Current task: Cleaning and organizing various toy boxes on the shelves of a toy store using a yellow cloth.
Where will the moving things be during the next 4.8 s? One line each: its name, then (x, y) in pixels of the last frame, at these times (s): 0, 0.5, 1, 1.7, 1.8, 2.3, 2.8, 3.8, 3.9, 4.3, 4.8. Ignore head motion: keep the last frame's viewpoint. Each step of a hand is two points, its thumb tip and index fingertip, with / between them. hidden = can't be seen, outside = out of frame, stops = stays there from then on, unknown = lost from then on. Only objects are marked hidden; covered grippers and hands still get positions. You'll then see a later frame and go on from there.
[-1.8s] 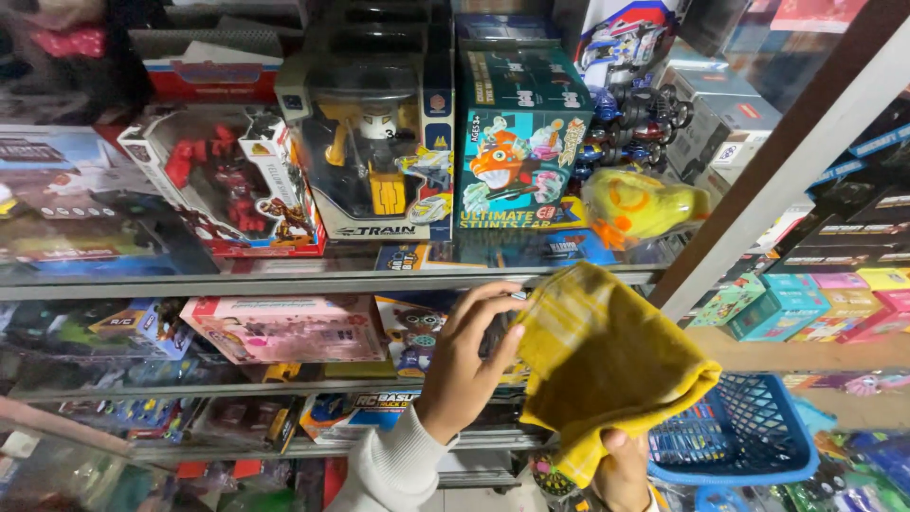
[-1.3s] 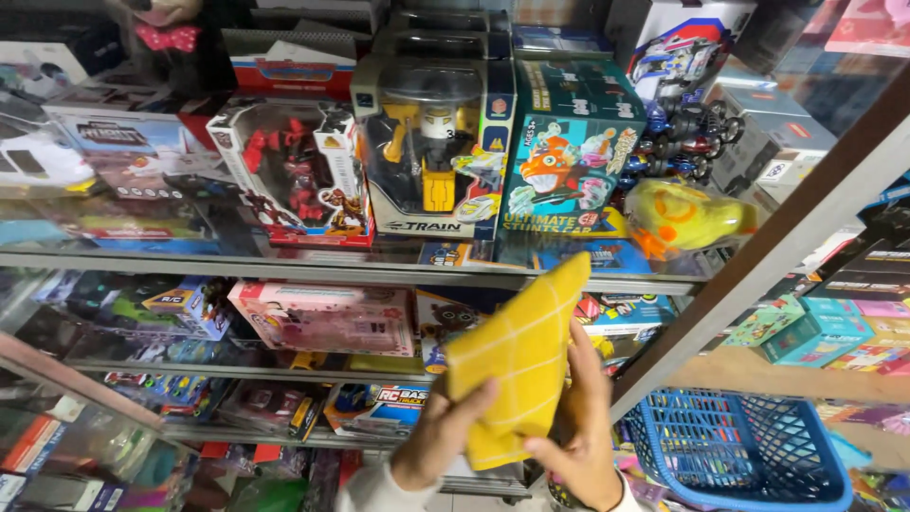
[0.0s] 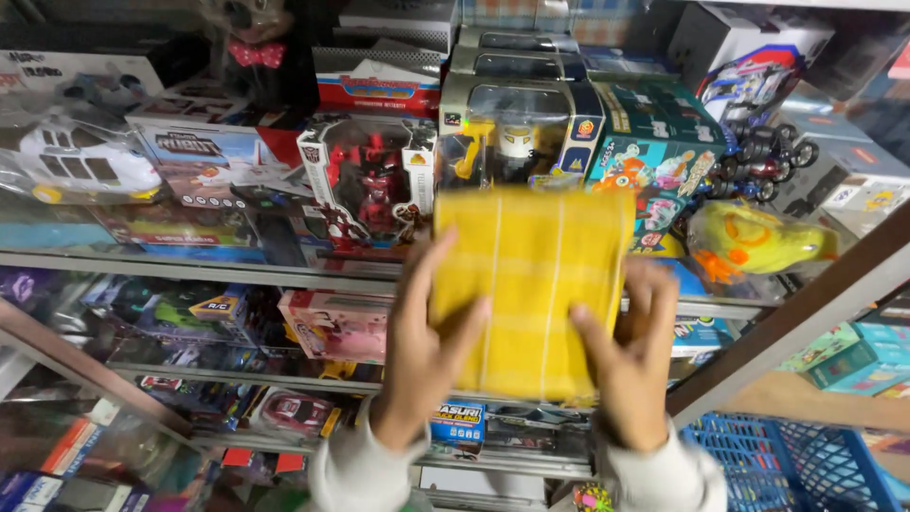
yellow checked cloth: (529, 292) (415, 386) (390, 307) (380, 326) stops
yellow duck toy in plastic wrap: (754, 242) (754, 242) (754, 242) (754, 242) (754, 242) (739, 252) (717, 353) (746, 466) (732, 462) (765, 463) (835, 466)
left hand: (485, 301)/(450, 235) (374, 373)/(351, 339) (371, 298)/(344, 290) (600, 348)/(597, 320) (659, 328)/(655, 292) (773, 267)/(735, 207) (750, 382)/(739, 332) (773, 481)/(742, 439) (763, 477)/(737, 435) (842, 472)/(859, 457) (806, 274)/(802, 227)
right hand: (575, 309)/(621, 269) (445, 429)/(470, 367) (406, 325)/(429, 292) (652, 366)/(709, 345) (695, 356)/(755, 332) (737, 320)/(803, 284) (746, 427)/(810, 378) (764, 481)/(779, 477) (747, 475)/(754, 464) (812, 470)/(830, 456) (773, 287)/(817, 249)

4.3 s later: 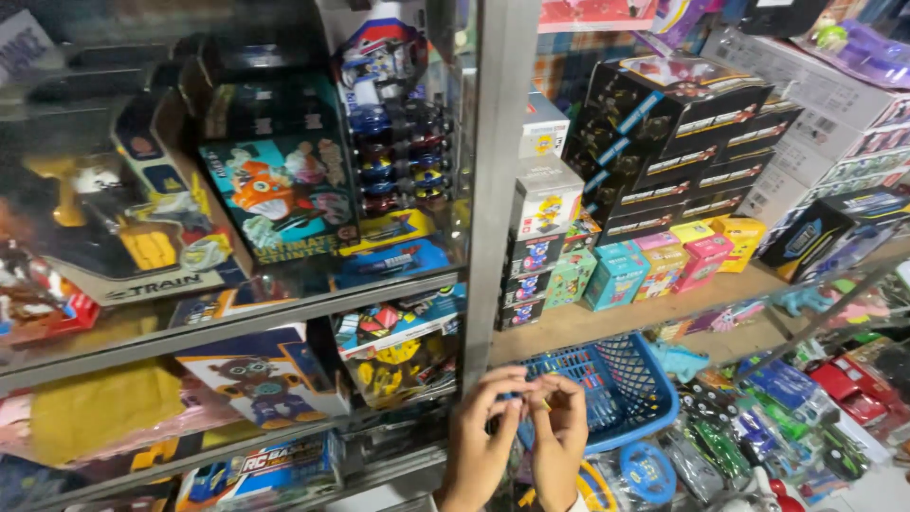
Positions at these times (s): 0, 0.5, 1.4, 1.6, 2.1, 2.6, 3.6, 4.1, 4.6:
stack of superhero toy cars: (401, 159) (401, 159) (401, 159) (447, 142) (445, 137) (445, 133) (441, 154) (438, 158) (441, 167)
left hand: (516, 400)/(525, 383) (407, 246)/(392, 205) (451, 169)/(436, 102) (450, 157)/(435, 101) (431, 129)/(426, 95) (442, 139)/(436, 89) (453, 173)/(428, 115) (453, 177)/(431, 120) (458, 184)/(443, 118)
right hand: (533, 397)/(542, 381) (412, 261)/(436, 218) (451, 199)/(441, 199) (453, 187)/(463, 203) (455, 189)/(454, 195) (438, 165)/(431, 167) (458, 176)/(436, 168) (460, 174)/(432, 152) (469, 182)/(436, 159)

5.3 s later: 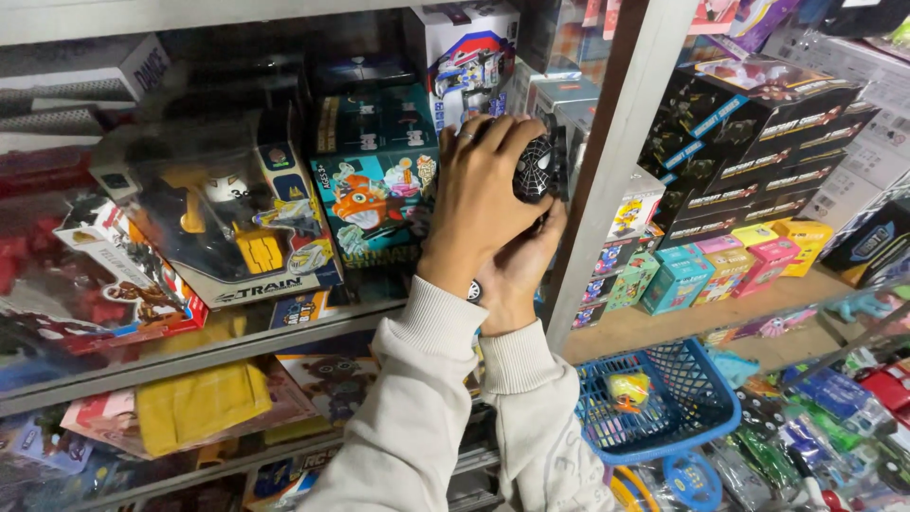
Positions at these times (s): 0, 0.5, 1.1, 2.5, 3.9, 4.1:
stack of superhero toy cars: (526, 182) (530, 227) (562, 373) (697, 372) (674, 395) (683, 389)
left hand: (547, 198)/(538, 132) (550, 243)/(541, 175) (588, 387)/(579, 323) (744, 410)/(747, 365) (676, 393)/(666, 358) (675, 401)/(673, 363)
right hand: (558, 198)/(527, 167) (562, 244)/(530, 213) (595, 383)/(556, 348) (732, 402)/(703, 379) (688, 372)/(671, 375) (681, 383)/(684, 377)

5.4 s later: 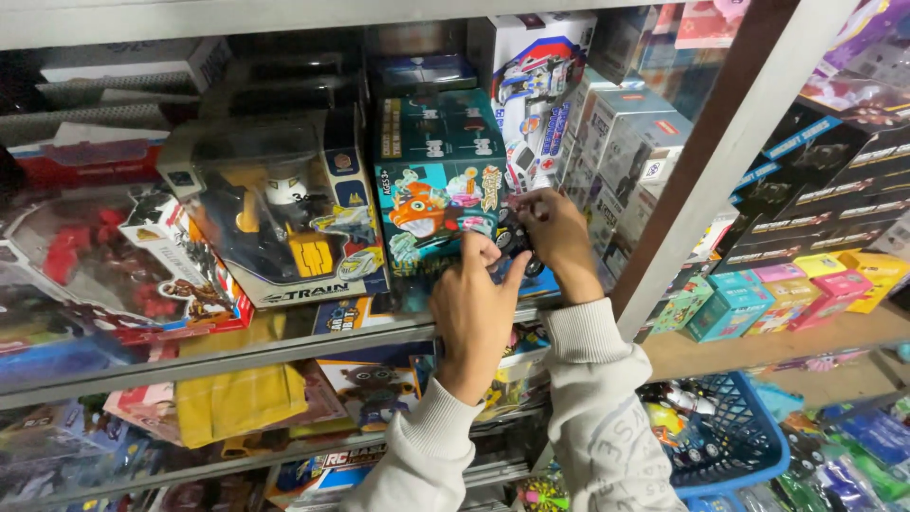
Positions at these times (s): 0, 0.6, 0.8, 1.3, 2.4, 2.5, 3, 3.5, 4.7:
black Spider-Man toy car: (512, 253) (500, 343) (555, 433) (652, 443) hidden hidden hidden hidden hidden
red Spider-Man toy car: (523, 220) (556, 294) (607, 398) (680, 437) hidden hidden hidden hidden hidden
left hand: (526, 255)/(487, 251) (502, 371)/(467, 344) (547, 460)/(530, 415) (655, 446)/(639, 425) (603, 444)/(607, 435) (554, 412)/(552, 393) (397, 346)/(371, 304) (389, 327)/(363, 288) (386, 344)/(377, 317)
right hand: (521, 215)/(523, 198) (562, 339)/(574, 323) (610, 432)/(631, 422) (698, 443)/(702, 437) (614, 425)/(600, 419) (572, 383)/(562, 372) (486, 206)/(507, 177) (429, 222)/(460, 166) (404, 192)/(488, 144)

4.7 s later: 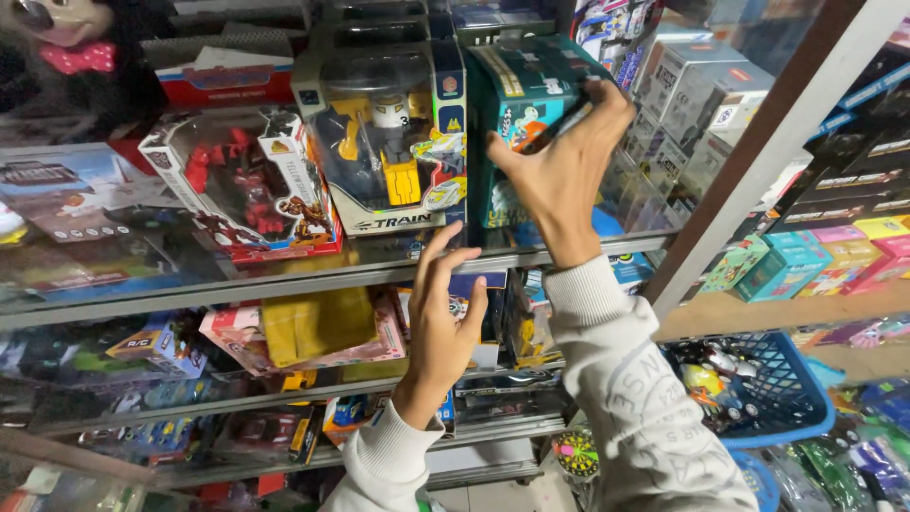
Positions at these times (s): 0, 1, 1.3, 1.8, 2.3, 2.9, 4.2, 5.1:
teal stunt car box: (540, 128) (781, 455) (830, 428) (752, 393) (711, 380) (701, 365) stops
white robot ambulance box: (611, 31) (611, 31) (611, 31) (611, 31) (611, 31) (611, 31) (614, 37) (623, 57)
left hand: (482, 278)/(475, 252) (742, 462)/(702, 402) (769, 438)/(761, 402) (728, 451)/(703, 415) (717, 450)/(686, 417) (714, 458)/(693, 416) (590, 52)/(563, 38) (618, 97)/(554, 62)
right hand: (499, 134)/(592, 83) (845, 506)/outside (906, 446)/outside (787, 389)/(814, 345) (716, 359)/(766, 333) (826, 421)/(871, 432) (650, 56)/(673, 43) (681, 91)/(712, 57)

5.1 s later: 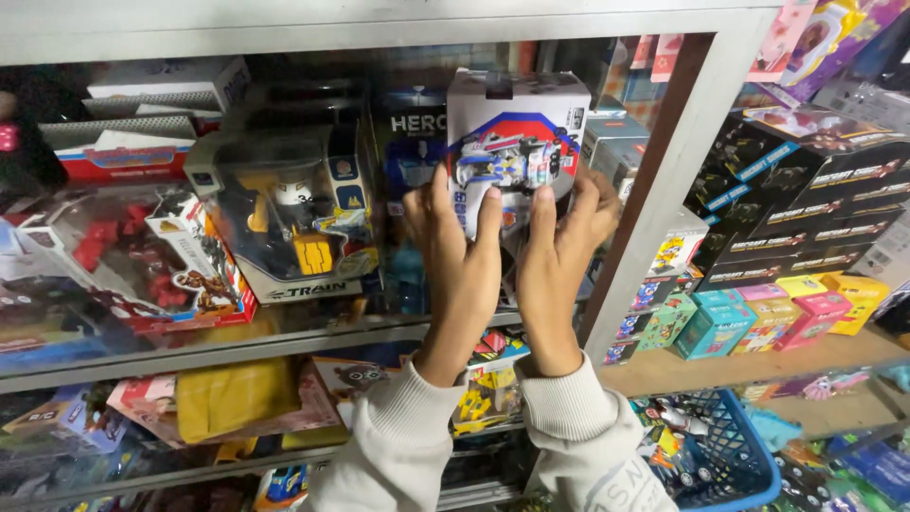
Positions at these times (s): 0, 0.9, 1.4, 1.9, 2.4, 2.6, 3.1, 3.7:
white robot ambulance box: (515, 156) (784, 471) (752, 471) (734, 459) (716, 463) stops
left hand: (495, 198)/(440, 165) outside/(724, 446) (752, 491)/(724, 458) (749, 486)/(716, 441) (726, 502)/(693, 448) (714, 485)/(695, 468) (446, 242)/(429, 213) (403, 168)/(375, 177)
right hand: (548, 195)/(575, 165) outside (880, 479)/(833, 491) (840, 460)/(804, 475) (796, 454)/(770, 459) (817, 447)/(818, 447) (539, 258)/(553, 223) (468, 167)/(443, 163)

